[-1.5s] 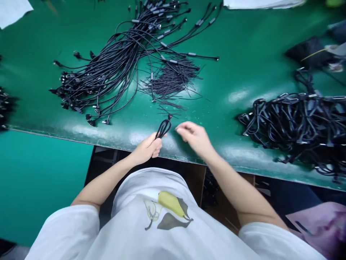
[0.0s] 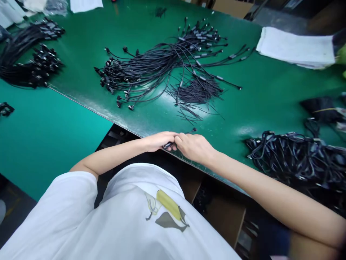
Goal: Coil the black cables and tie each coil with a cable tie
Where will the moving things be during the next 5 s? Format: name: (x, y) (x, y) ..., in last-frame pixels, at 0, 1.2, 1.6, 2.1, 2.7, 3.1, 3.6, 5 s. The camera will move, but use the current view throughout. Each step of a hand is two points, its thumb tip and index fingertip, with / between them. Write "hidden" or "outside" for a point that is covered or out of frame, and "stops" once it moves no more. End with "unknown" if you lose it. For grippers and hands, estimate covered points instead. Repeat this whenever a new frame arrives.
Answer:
coiled black cable: (168, 145) (179, 142) (170, 141) (179, 152) (181, 141) (175, 148) (174, 147) (173, 139)
left hand: (173, 143)/(182, 142) (178, 146)/(184, 143) (177, 145)/(174, 151) (184, 144)/(177, 156) (181, 151)/(186, 136) (180, 156)/(182, 153) (174, 147)/(165, 149) (173, 144)/(177, 133)
right hand: (177, 142)/(179, 145) (183, 142)/(181, 148) (180, 145)/(178, 151) (176, 145)/(178, 153) (182, 146)/(181, 157) (185, 142)/(180, 144) (180, 150)/(180, 152) (180, 144)/(181, 145)

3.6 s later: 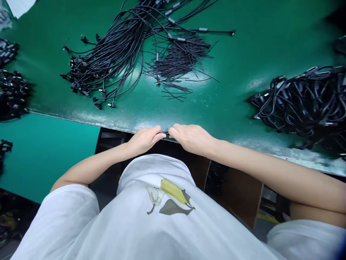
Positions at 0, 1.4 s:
coiled black cable: (165, 134) (162, 126)
left hand: (164, 134)/(158, 139) (161, 132)/(164, 118)
right hand: (172, 135)/(174, 136) (171, 129)/(174, 129)

